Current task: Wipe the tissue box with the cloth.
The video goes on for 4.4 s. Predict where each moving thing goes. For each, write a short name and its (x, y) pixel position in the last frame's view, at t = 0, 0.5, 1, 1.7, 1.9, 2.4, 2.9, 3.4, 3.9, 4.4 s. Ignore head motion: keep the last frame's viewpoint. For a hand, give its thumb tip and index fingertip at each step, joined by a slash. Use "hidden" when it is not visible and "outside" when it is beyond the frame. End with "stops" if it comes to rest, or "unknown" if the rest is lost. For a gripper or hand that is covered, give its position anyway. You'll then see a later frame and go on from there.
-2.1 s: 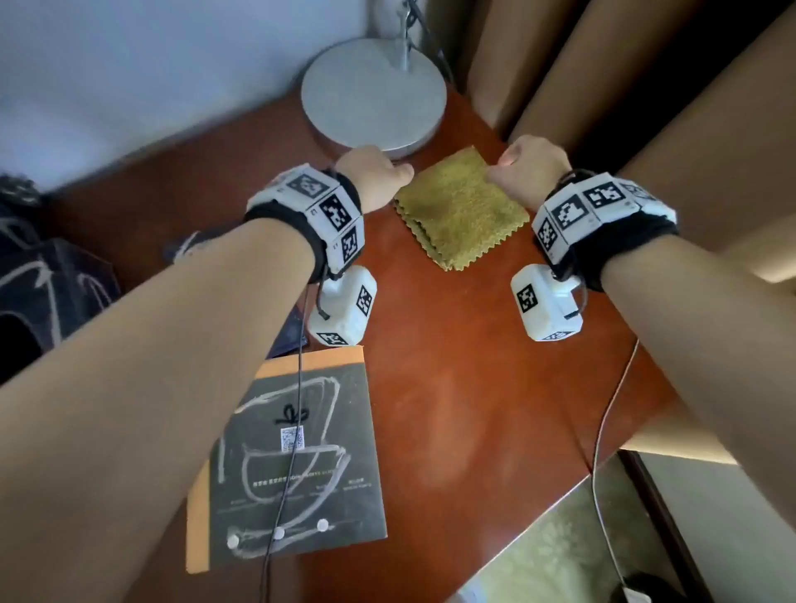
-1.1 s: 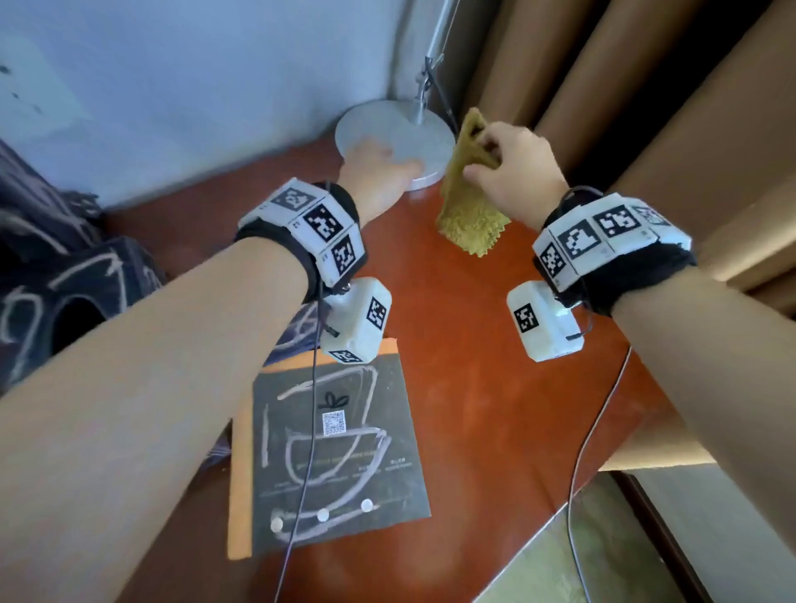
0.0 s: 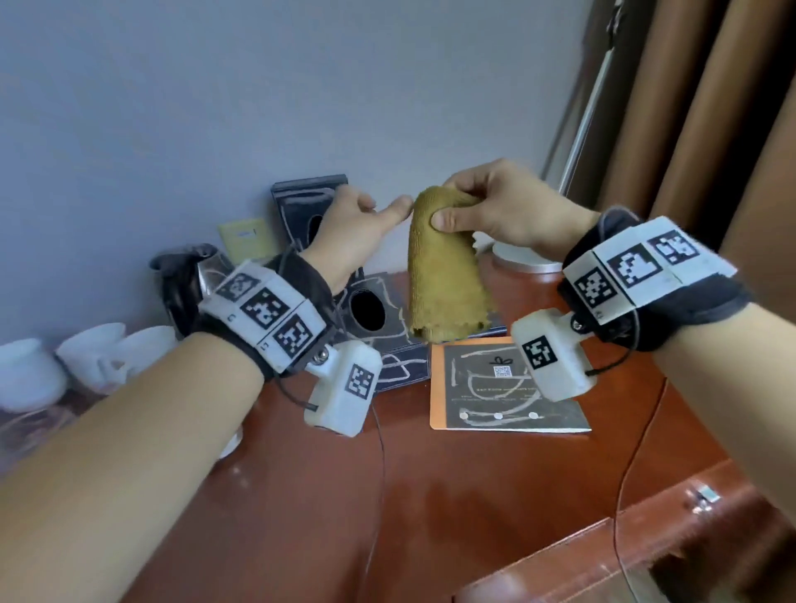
yellow-green cloth: (444, 267) (351, 325) (387, 316) (418, 333) (413, 341) (396, 321) (373, 332) (352, 364) (353, 343) (396, 335)
dark leather tissue box: (379, 329) (379, 329) (379, 329) (370, 333) (363, 340) (359, 344) (336, 355) (319, 362) (318, 362) (342, 368)
left hand: (406, 186)/(384, 208) (362, 301)/(376, 300) (382, 312)/(374, 293) (391, 356)/(379, 324) (382, 366)/(372, 332) (371, 373)/(365, 338) (335, 390)/(341, 349) (306, 399)/(321, 355) (302, 399)/(323, 356) (288, 404)/(329, 366)
right hand: (429, 222)/(433, 224) (343, 273)/(336, 266) (383, 282)/(397, 282) (401, 311)/(408, 292) (399, 321)/(396, 307) (389, 322)/(381, 300) (368, 334)/(363, 317) (358, 373)/(335, 352) (355, 346)/(336, 330) (388, 328)/(395, 323)

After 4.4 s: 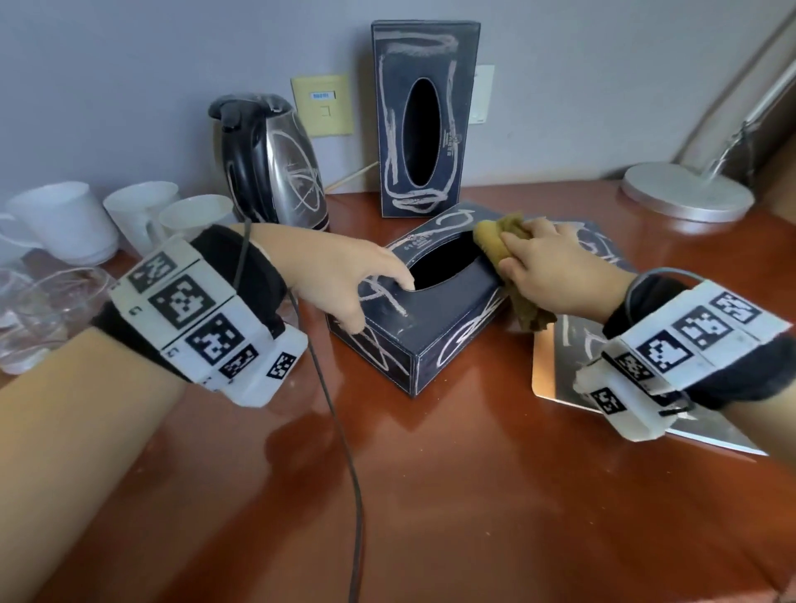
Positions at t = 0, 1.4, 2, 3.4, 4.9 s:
yellow-green cloth: (510, 266) (494, 221) (503, 232) (476, 231) (399, 287)
dark leather tissue box: (435, 296) (431, 268) (427, 277) (436, 295) (457, 312)
left hand: (363, 326)/(416, 288) (362, 322)/(395, 259) (366, 318)/(394, 252) (394, 359)/(434, 269) (348, 337)/(371, 283)
right hand: (501, 254)/(505, 249) (487, 212)/(477, 205) (493, 215)/(498, 220) (463, 226)/(453, 198) (409, 300)/(381, 264)

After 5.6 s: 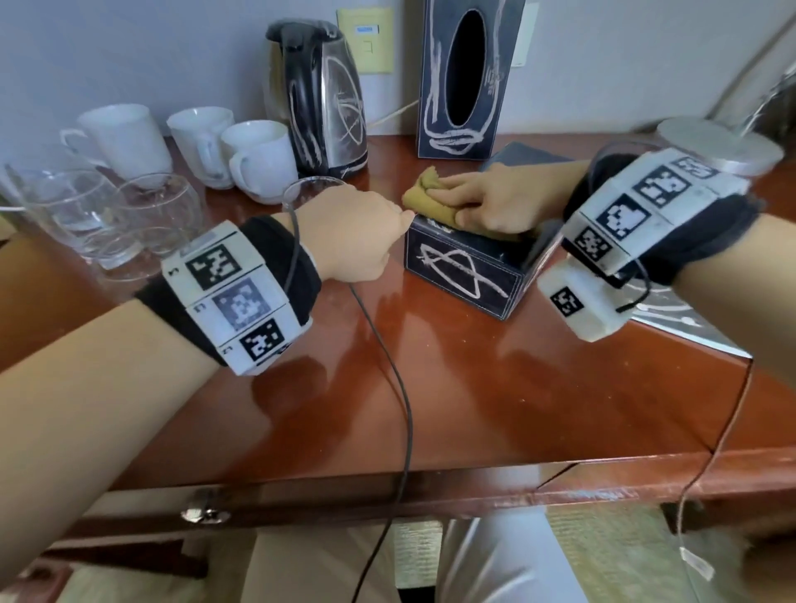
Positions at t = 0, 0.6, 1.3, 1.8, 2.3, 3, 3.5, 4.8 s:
yellow-green cloth: (448, 209) (471, 226) (453, 220) (515, 232) (500, 181) (527, 162) (495, 240) (604, 233)
dark leather tissue box: (491, 234) (500, 228) (500, 229) (498, 227) (489, 231) (489, 234) (507, 224) (506, 208)
left hand: (385, 238)/(412, 202) (376, 241)/(413, 202) (390, 264)/(409, 202) (404, 272)/(411, 195) (411, 261)/(411, 214) (409, 255)/(417, 199) (409, 253)/(411, 214) (572, 202)/(528, 157)
right hand: (455, 212)/(418, 187) (493, 234)/(454, 212) (450, 208)/(435, 193) (507, 223)/(503, 215) (507, 194)/(490, 172) (517, 159)/(503, 138) (522, 250)/(477, 226) (603, 208)/(583, 186)

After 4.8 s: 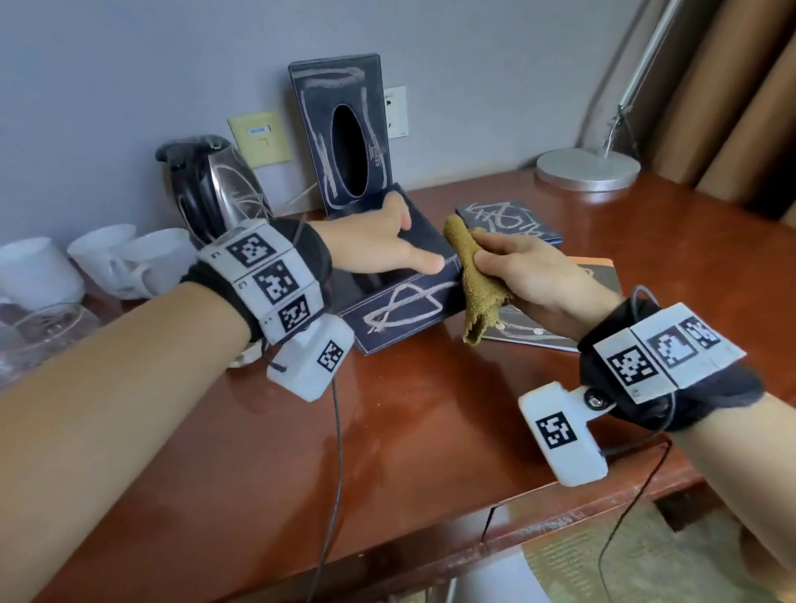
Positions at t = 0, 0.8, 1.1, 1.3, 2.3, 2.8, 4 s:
yellow-green cloth: (476, 280) (429, 99) (379, 143) (364, 100) (388, 117) (348, 144) (415, 313)
dark leather tissue box: (392, 274) (387, 193) (354, 195) (352, 196) (360, 203) (351, 217) (357, 311)
left hand: (442, 259)/(402, 225) (396, 137)/(381, 143) (349, 143)/(331, 118) (333, 142)/(319, 121) (346, 161)/(329, 127) (340, 171)/(327, 131) (344, 295)/(325, 230)
right hand: (471, 258)/(446, 244) (435, 142)/(425, 75) (386, 193)/(374, 126) (366, 128)/(356, 69) (381, 134)/(387, 64) (363, 186)/(352, 111) (388, 292)/(350, 251)

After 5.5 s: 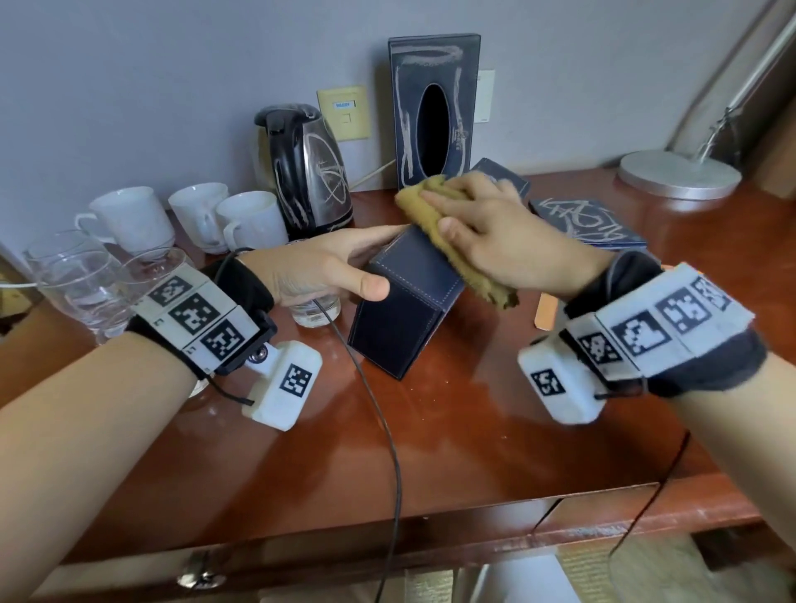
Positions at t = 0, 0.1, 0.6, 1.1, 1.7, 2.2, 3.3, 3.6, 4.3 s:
yellow-green cloth: (448, 239) (463, 239) (471, 229) (491, 206) (456, 222) (483, 195) (438, 183) (423, 245) (493, 185)
dark leather tissue box: (425, 274) (429, 270) (434, 271) (431, 272) (423, 268) (432, 272) (434, 281) (450, 269) (436, 270)
left hand: (406, 288)/(428, 242) (412, 287)/(435, 238) (411, 295)/(435, 245) (398, 297)/(424, 243) (398, 286)/(429, 240) (409, 281)/(432, 241) (399, 293)/(430, 245) (443, 283)/(450, 251) (404, 293)/(433, 244)
right hand: (436, 218)/(411, 184) (453, 221)/(431, 191) (458, 212)/(441, 177) (486, 186)/(467, 162) (454, 210)/(428, 183) (475, 178)/(452, 157) (459, 193)/(425, 175) (443, 279)/(399, 230) (480, 168)/(459, 167)

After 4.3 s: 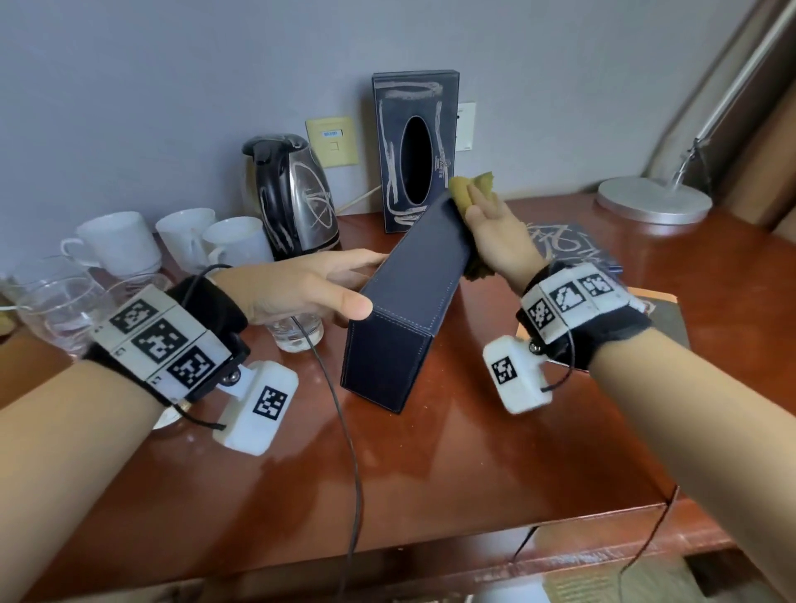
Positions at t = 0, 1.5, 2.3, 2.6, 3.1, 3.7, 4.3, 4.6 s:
yellow-green cloth: (470, 214) (469, 67) (480, 122) (442, 129) (425, 141) (468, 144) (425, 90) (426, 217)
dark leather tissue box: (410, 298) (444, 199) (427, 200) (416, 209) (410, 209) (440, 217) (437, 223) (431, 208)
left hand: (377, 322)/(410, 271) (433, 65)/(443, 107) (430, 142)/(393, 126) (403, 152)/(381, 135) (400, 160)/(380, 137) (409, 155)/(401, 139) (404, 142)/(416, 142) (393, 142)/(406, 141)
right hand: (456, 198)/(437, 196) (468, 83)/(463, 12) (470, 125)/(482, 70) (430, 134)/(434, 75) (419, 151)/(419, 80) (474, 137)/(461, 80) (429, 111)/(414, 39) (439, 258)/(406, 202)

